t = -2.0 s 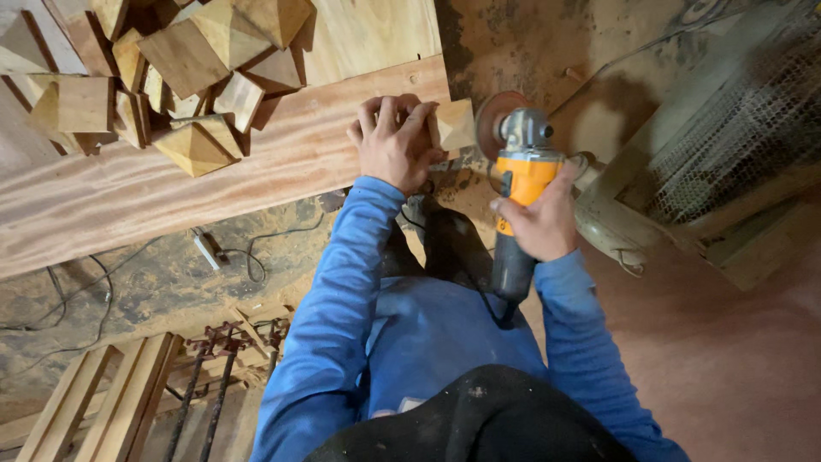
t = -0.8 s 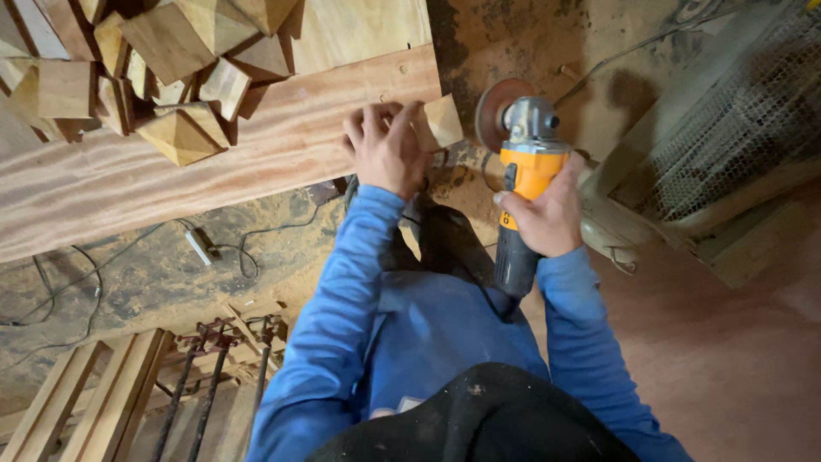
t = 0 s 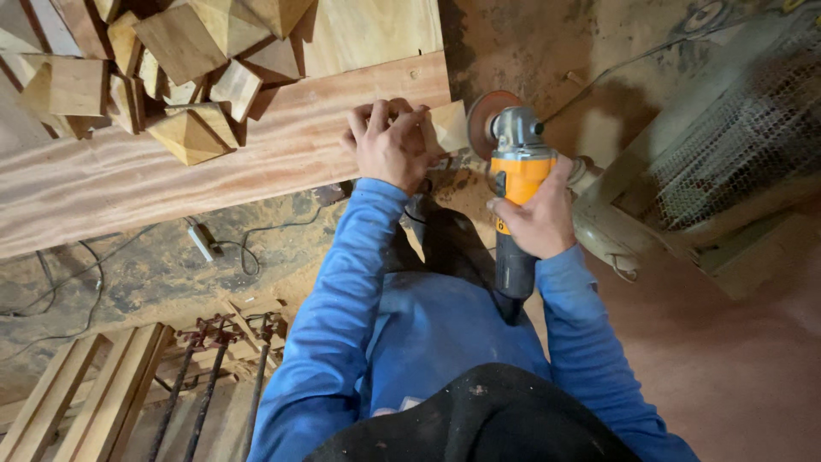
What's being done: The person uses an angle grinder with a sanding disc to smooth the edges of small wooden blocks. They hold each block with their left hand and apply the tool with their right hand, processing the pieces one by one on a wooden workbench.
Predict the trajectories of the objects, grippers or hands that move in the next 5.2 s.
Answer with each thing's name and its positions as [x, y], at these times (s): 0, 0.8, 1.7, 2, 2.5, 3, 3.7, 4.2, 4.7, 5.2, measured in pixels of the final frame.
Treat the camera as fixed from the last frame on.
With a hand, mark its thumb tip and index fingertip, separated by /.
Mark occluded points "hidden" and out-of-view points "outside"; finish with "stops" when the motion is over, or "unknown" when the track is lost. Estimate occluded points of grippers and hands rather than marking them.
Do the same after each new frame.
orange and black angle grinder: [520, 190] [548, 203] [518, 188] [518, 193] [540, 201] [529, 177] [525, 210] [530, 213] [533, 178] [526, 177]
tan pyramid-shaped wooden block: [445, 128] [436, 110] [447, 124] [448, 123] [450, 131] [448, 128] [447, 126] [435, 123] [446, 114] [452, 118]
left hand: [431, 155]/[423, 116] [452, 145]/[384, 90] [432, 159]/[423, 108] [432, 152]/[425, 108] [425, 144]/[428, 103] [438, 154]/[443, 115] [435, 148]/[441, 112] [443, 147]/[403, 98] [448, 145]/[437, 100] [451, 152]/[438, 113]
right hand: [494, 197]/[541, 158] [524, 204]/[575, 168] [493, 200]/[540, 153] [491, 202]/[540, 159] [523, 211]/[532, 172] [531, 176]/[504, 165] [522, 210]/[503, 191] [530, 216]/[510, 201] [533, 179]/[515, 160] [524, 179]/[499, 165]

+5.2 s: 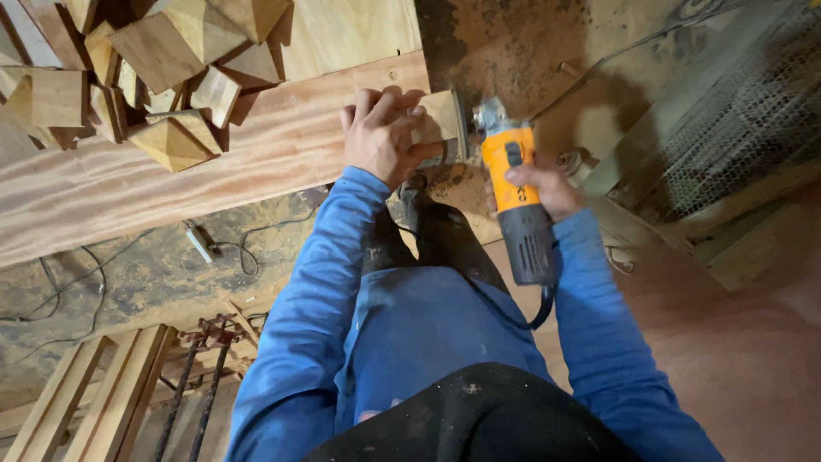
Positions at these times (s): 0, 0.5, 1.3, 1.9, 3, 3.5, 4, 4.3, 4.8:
orange and black angle grinder: [513, 175] [516, 220] [516, 179] [514, 223] [520, 189] [544, 237] [598, 209] [578, 218] [588, 227]
tan pyramid-shaped wooden block: [435, 117] [428, 122] [432, 124] [431, 127] [442, 127] [434, 144] hidden hidden hidden
left hand: [435, 152]/[421, 113] [411, 142]/[415, 98] [422, 152]/[417, 102] [417, 149]/[423, 101] [432, 153]/[436, 118] [441, 153]/[436, 119] outside outside outside
right hand: [510, 178]/[487, 163] [514, 222]/[499, 207] [514, 181]/[496, 162] [513, 226]/[499, 206] [521, 193]/[494, 169] [540, 232]/[528, 212] [606, 214]/[579, 194] [587, 227]/[561, 205] [594, 226]/[572, 201]

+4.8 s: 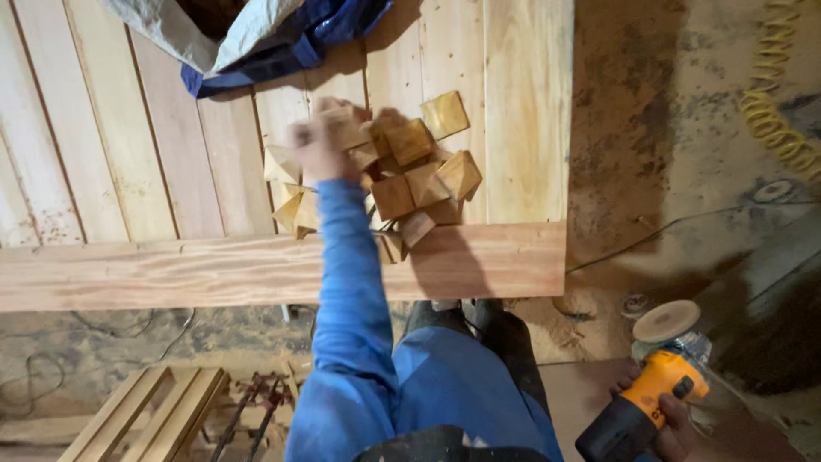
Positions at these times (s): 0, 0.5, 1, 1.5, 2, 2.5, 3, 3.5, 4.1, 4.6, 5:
orange and black angle grinder: [655, 388] [641, 367] [631, 361] [625, 363] [613, 366] [617, 364] [598, 358] [572, 334] [576, 336] [566, 335] [567, 334]
pale pyramid-shaped wooden block with a knot: [346, 128] [309, 108] [462, 180] [506, 268] [495, 256] [500, 267] [522, 272] stops
left hand: [332, 110]/[322, 108] [337, 107]/[313, 105] [462, 209]/[461, 196] [500, 288]/[501, 245] [486, 244]/[480, 245] [481, 281]/[501, 242] [508, 295]/[508, 258] stops
right hand: [664, 389]/[639, 357] [647, 363]/[617, 347] [641, 368]/[621, 338] [629, 373]/[613, 334] [616, 374]/[602, 340] [614, 371]/[602, 333] [577, 364]/[593, 327] [551, 339]/[602, 293] [555, 339]/[603, 300] [544, 336]/[596, 297] [545, 334]/[596, 297]

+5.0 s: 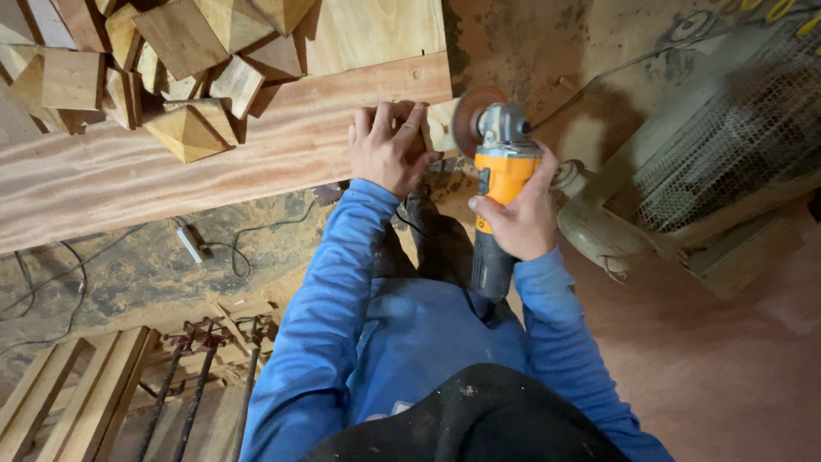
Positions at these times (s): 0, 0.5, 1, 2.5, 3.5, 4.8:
orange and black angle grinder: [500, 190] [513, 189] [530, 195] [504, 198] [514, 200] [501, 195]
pale pyramid-shaped wooden block with a knot: [443, 126] [446, 125] [419, 107] [449, 135] [452, 133] [443, 129]
left hand: [433, 157]/[422, 102] [432, 157]/[422, 101] [418, 149]/[383, 104] [430, 160]/[430, 114] [434, 161]/[427, 115] [428, 159]/[424, 107]
right hand: [476, 196]/[530, 137] [489, 192]/[550, 140] [510, 200]/[559, 159] [481, 204]/[531, 158] [492, 202]/[538, 174] [476, 203]/[523, 152]

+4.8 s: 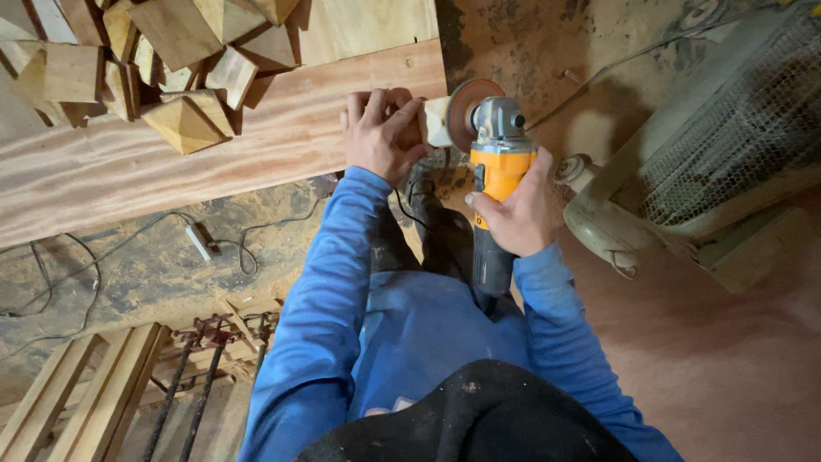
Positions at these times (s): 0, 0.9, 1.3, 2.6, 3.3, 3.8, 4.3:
orange and black angle grinder: [498, 187] [511, 192] [523, 192] [499, 189] [495, 183] [495, 185] [517, 189]
pale pyramid-shaped wooden block with a knot: [439, 122] [442, 121] [409, 105] [446, 120] stops
left hand: [425, 152]/[419, 99] [425, 151]/[419, 100] [414, 138]/[381, 86] [428, 136]/[431, 96] [431, 150]/[430, 97] [430, 148]/[431, 99] [432, 137]/[432, 98]
right hand: [472, 196]/[520, 143] [489, 196]/[536, 161] [502, 193]/[551, 157] [477, 196]/[527, 153] [471, 189]/[518, 144] [473, 190]/[525, 146] [497, 190]/[532, 156]

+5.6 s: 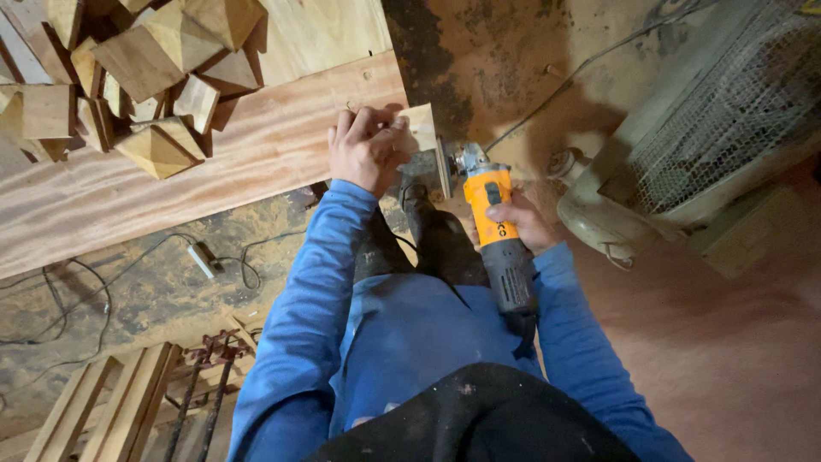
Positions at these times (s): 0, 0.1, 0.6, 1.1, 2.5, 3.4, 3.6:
orange and black angle grinder: [493, 210] [494, 217] [504, 191] [497, 170] [494, 173] [503, 214] [504, 201]
left hand: [404, 157]/[408, 122] [401, 159]/[405, 120] [408, 135]/[383, 107] [415, 148]/[410, 118] [406, 150]/[401, 113] [397, 140]/[400, 93] [413, 154]/[378, 99]
right hand: [492, 213]/[472, 204] [493, 220]/[472, 218] [505, 195]/[490, 175] [498, 171]/[476, 154] [495, 173]/[472, 159] [501, 216]/[484, 204] [502, 203]/[485, 194]

